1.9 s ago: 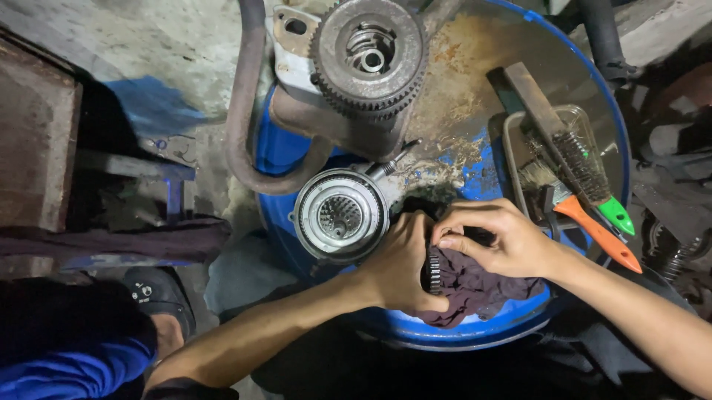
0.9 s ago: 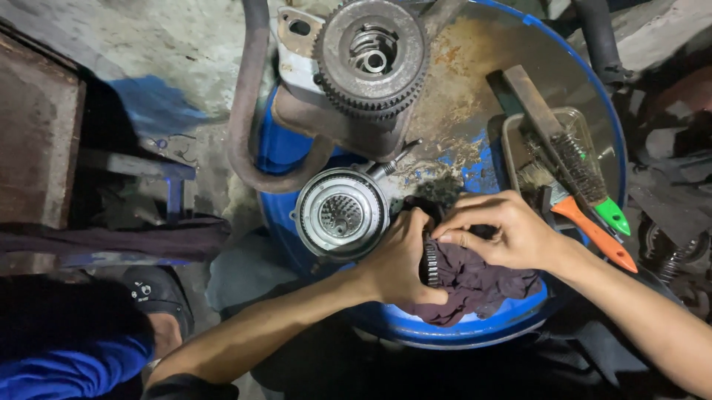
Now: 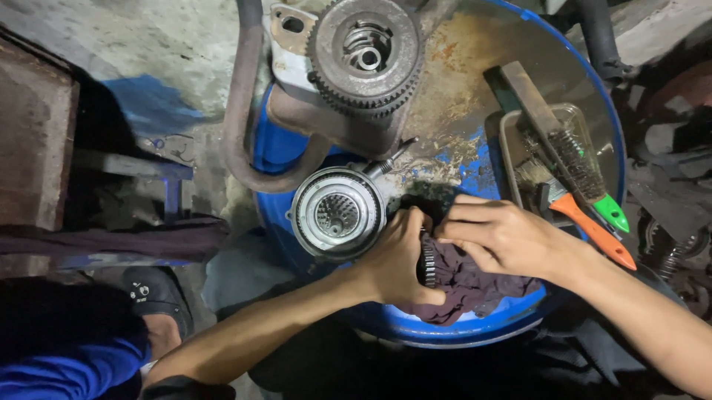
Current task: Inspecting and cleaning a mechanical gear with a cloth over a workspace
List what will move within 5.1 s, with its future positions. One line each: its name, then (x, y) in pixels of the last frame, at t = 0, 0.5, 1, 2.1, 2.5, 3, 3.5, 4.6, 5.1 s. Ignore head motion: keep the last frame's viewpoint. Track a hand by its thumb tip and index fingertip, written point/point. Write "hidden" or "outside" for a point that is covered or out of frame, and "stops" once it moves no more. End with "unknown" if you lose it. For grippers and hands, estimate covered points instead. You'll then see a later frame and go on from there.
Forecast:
left hand: (438, 298)/(428, 235) (443, 299)/(427, 242) (436, 301)/(431, 238) (432, 304)/(431, 244) (433, 303)/(432, 244) (447, 305)/(432, 222) (437, 293)/(441, 215) (432, 283)/(435, 215) (435, 278)/(440, 214)
right hand: (445, 234)/(441, 247) (455, 246)/(445, 244) (444, 238)/(447, 248) (449, 235)/(443, 249) (453, 237)/(447, 251) (460, 242)/(451, 240) (445, 239)/(445, 228) (438, 229)/(440, 239) (438, 228)/(441, 242)

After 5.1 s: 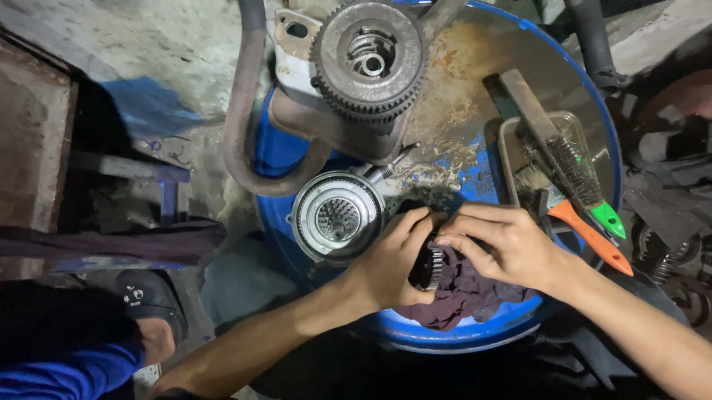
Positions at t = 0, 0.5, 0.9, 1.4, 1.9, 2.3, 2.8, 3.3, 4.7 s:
right hand: (440, 231)/(443, 245) (459, 235)/(460, 231) (442, 226)/(447, 238) (442, 228)/(445, 241) (451, 224)/(453, 233) (438, 224)/(438, 233) (451, 220)/(453, 230) (439, 221)/(440, 232) (448, 217)/(449, 225)

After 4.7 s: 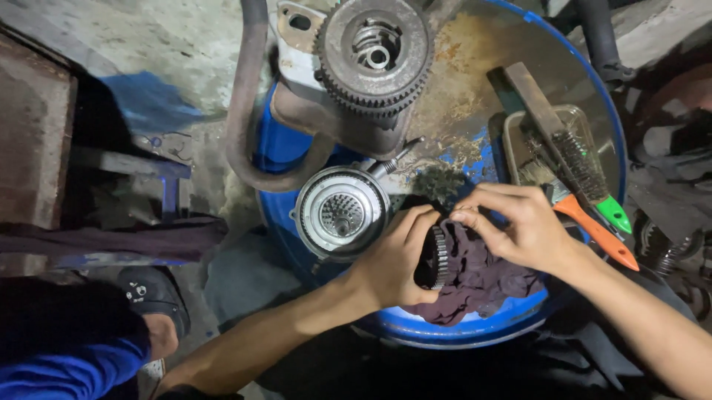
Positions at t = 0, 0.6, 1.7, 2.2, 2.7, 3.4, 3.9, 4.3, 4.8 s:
dark green scouring pad: (439, 186) (429, 191) (427, 197) (430, 192) (420, 196) (425, 193) (427, 193) (426, 195) (428, 190)
left hand: (434, 286)/(440, 217) (431, 287)/(436, 218) (453, 288)/(433, 215) (453, 291)/(437, 219) (452, 290)/(431, 220) (456, 292)/(438, 220) (455, 293)/(438, 222) (458, 296)/(438, 220) (456, 300)/(439, 226)
right hand: (454, 212)/(455, 220) (435, 217)/(437, 227) (435, 223)/(438, 233) (436, 214)/(443, 223) (424, 223)/(424, 233) (428, 220)/(434, 234) (433, 216)/(440, 231) (432, 219)/(438, 233) (433, 214)/(444, 234)

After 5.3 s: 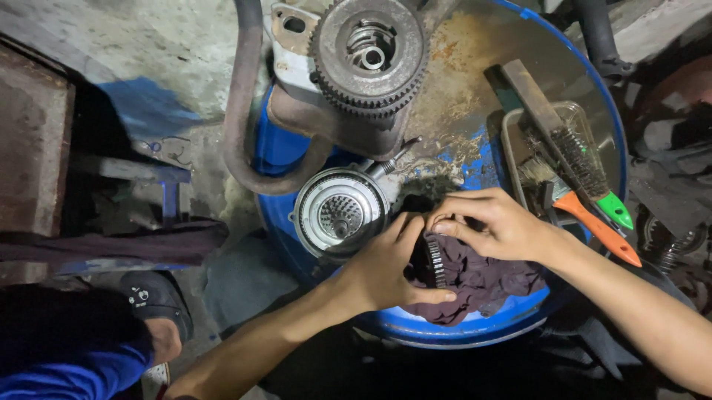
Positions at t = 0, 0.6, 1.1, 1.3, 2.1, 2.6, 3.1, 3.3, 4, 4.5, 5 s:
dark green scouring pad: (427, 190) (434, 186) (438, 181) (436, 180) (443, 176) (434, 178) (437, 181) (436, 178) (434, 182) stops
right hand: (430, 222)/(432, 228) (443, 207)/(440, 233) (441, 214)/(437, 218) (449, 203)/(444, 221) (455, 218)/(447, 215) (444, 212)/(435, 202) (440, 225)/(429, 212) (441, 223)/(427, 205) (442, 226)/(447, 228) (447, 228)/(455, 232) (443, 226)/(450, 225)

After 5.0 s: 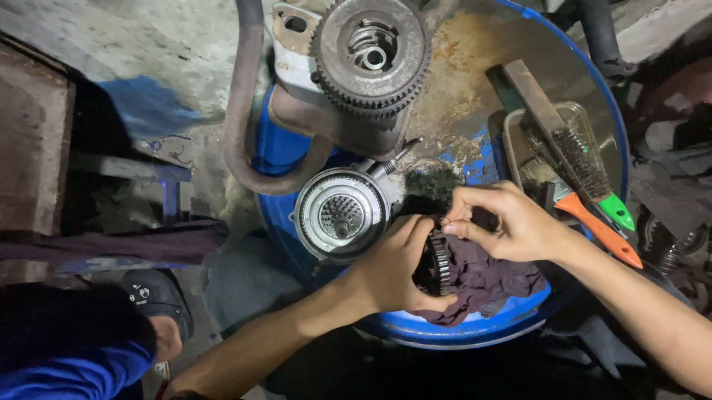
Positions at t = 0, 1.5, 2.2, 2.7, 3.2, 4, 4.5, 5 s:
left hand: (452, 294)/(439, 227) (451, 303)/(432, 223) (455, 303)/(439, 231) (441, 282)/(439, 224) (436, 285)/(439, 222) (439, 283)/(432, 226) (438, 286)/(433, 218) (438, 290)/(436, 225)
right hand: (444, 229)/(451, 228) (432, 228)/(440, 227) (438, 233)/(447, 232) (437, 236)/(443, 229) (453, 222)/(453, 219) (434, 232)/(438, 228) (438, 223)/(440, 218) (439, 229)/(443, 227)

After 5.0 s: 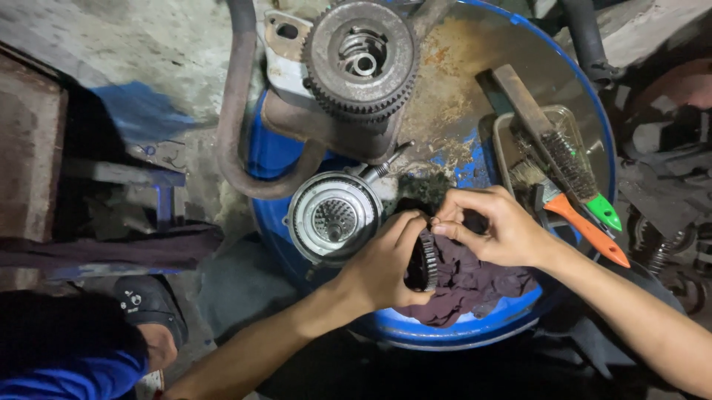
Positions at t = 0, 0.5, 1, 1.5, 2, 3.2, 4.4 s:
right hand: (431, 228)/(435, 226) (436, 229)/(442, 226) (435, 218)/(438, 219) (427, 219)/(431, 219) (414, 223)/(428, 231) (434, 221)/(439, 234) (426, 226)/(428, 238)

